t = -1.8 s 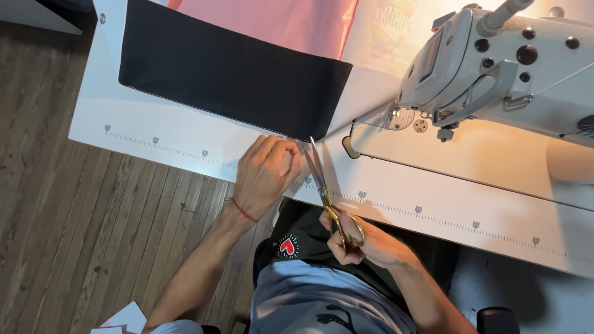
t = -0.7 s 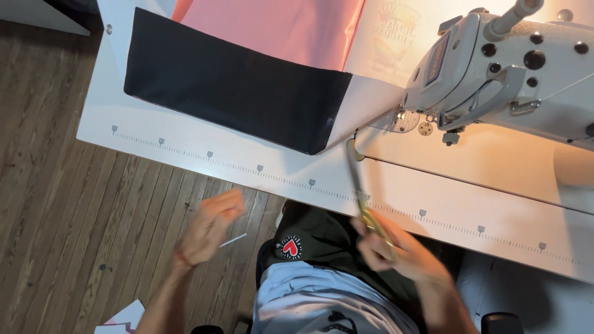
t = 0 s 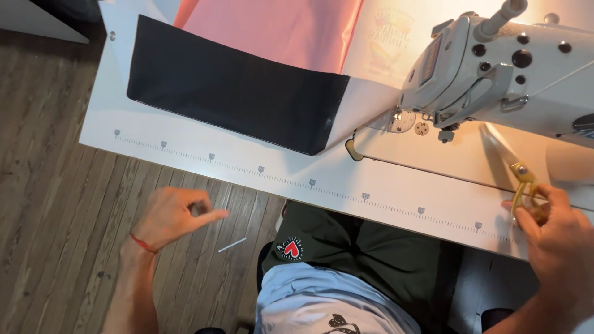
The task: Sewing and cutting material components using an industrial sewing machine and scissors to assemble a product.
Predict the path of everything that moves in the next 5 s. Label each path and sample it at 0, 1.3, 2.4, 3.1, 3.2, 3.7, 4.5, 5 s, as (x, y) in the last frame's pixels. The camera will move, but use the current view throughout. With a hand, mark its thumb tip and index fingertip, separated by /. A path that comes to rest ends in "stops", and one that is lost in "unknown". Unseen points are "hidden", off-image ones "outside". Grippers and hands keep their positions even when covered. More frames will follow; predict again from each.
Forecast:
gold-handled scissors: (517, 170) (513, 227) (513, 227) (513, 227) (513, 227) hidden hidden hidden
black, white and pink fabric bag: (255, 76) (85, 58) (158, 205) (39, 295) (13, 315) outside outside outside
left hand: (220, 215)/(203, 215) outside (14, 234)/(131, 167) (41, 257)/(49, 203) (15, 253)/outside outside outside outside
right hand: (513, 210)/(532, 196) (322, 144)/(350, 78) (184, 74)/(171, 70) (103, 238)/(71, 253) (99, 240)/(66, 254) (74, 278)/(47, 281) (73, 316)/(43, 312) outside

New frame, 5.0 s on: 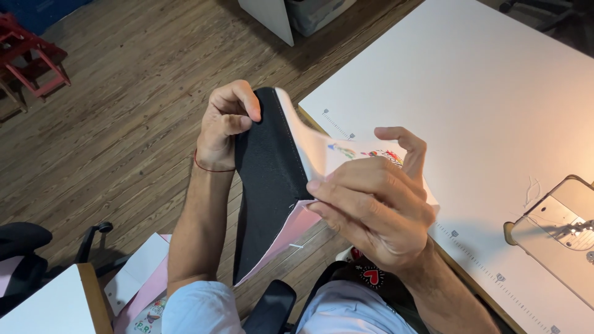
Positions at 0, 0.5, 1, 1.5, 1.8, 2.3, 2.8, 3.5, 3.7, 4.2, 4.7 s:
black, white and pink fabric bag: (288, 176) (292, 186) (307, 184) (313, 180) (315, 177) (306, 155) (285, 107) (284, 109) (323, 125) (323, 182) (317, 200)
left hand: (251, 120)/(249, 115) (260, 126)/(264, 119) (277, 126)/(279, 119) (279, 126)/(283, 119) (275, 124)/(276, 117) (253, 89)/(250, 93) (202, 25)/(210, 21) (186, 48)/(184, 29) (228, 93)/(233, 51) (317, 189)/(334, 185) (327, 189)/(342, 184)
right hand: (308, 208)/(317, 196) (324, 194)/(330, 185) (341, 193)/(348, 184) (337, 204)/(346, 194) (341, 198)/(351, 179) (383, 163)/(413, 143) (360, 244)/(354, 192) (347, 196)/(357, 178) (356, 188)/(368, 177) (354, 196)/(368, 201) (361, 213)/(361, 199)

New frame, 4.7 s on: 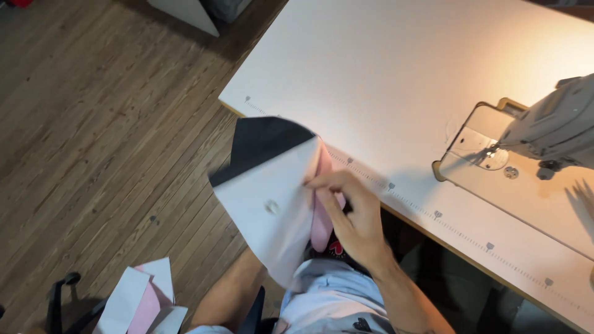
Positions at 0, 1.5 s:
black, white and pink fabric bag: (274, 190) (266, 208)
left hand: (284, 177)/(300, 168) (255, 203)/(261, 190)
right hand: (316, 195)/(315, 181) (302, 196)/(313, 182)

